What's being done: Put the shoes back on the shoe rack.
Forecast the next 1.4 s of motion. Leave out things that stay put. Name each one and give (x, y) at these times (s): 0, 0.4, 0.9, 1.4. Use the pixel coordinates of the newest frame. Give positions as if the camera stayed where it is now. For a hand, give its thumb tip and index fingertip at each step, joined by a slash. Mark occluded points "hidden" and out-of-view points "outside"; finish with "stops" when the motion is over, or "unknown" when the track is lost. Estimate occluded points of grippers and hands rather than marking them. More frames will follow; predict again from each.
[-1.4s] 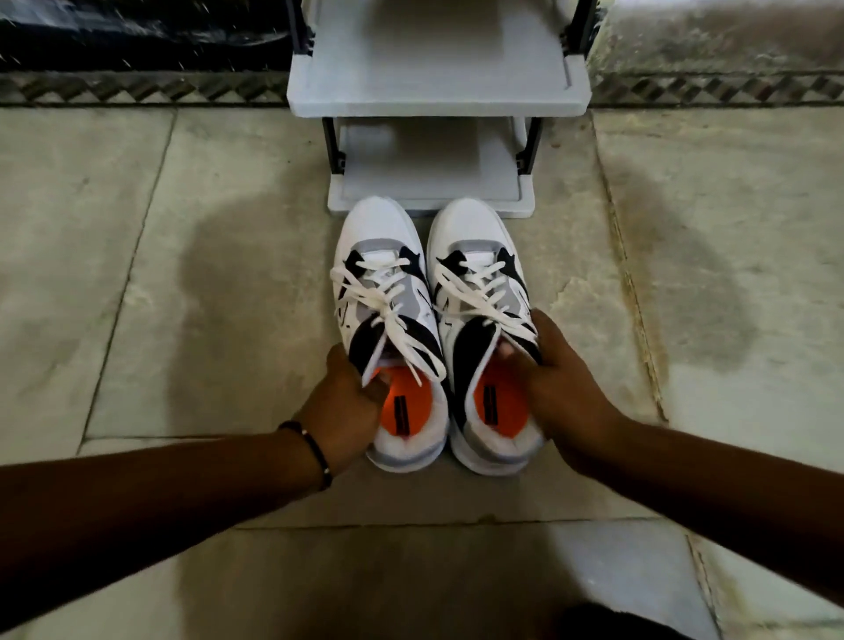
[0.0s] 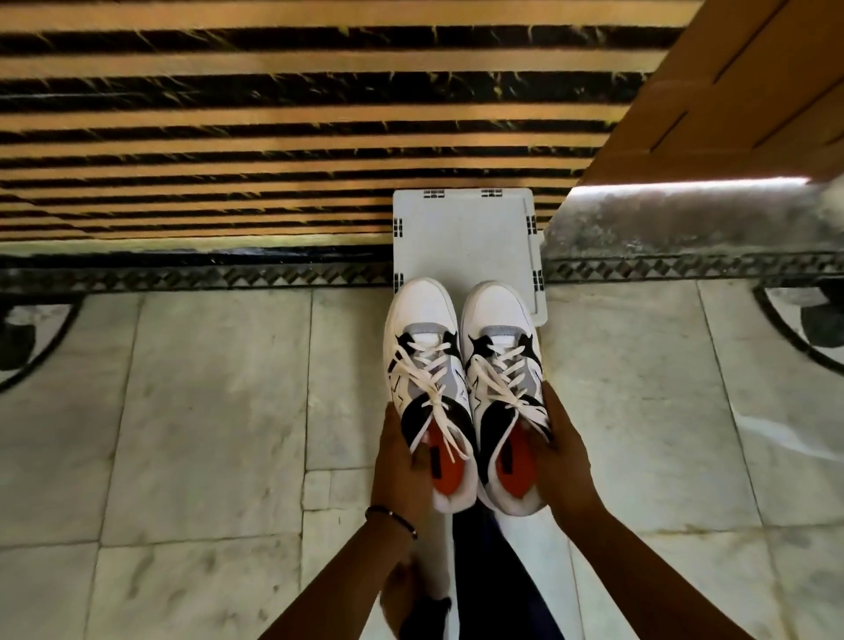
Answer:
white and black sneaker: (430, 393) (439, 276) (441, 237) (440, 235)
white and black sneaker: (505, 395) (503, 273) (498, 233) (498, 231)
left hand: (424, 433)/(421, 391) (432, 299)/(424, 277) (435, 265)/(422, 246) (437, 258)/(427, 242)
right hand: (525, 424)/(536, 381) (520, 289)/(529, 260) (514, 253)/(525, 226) (503, 251)/(514, 226)

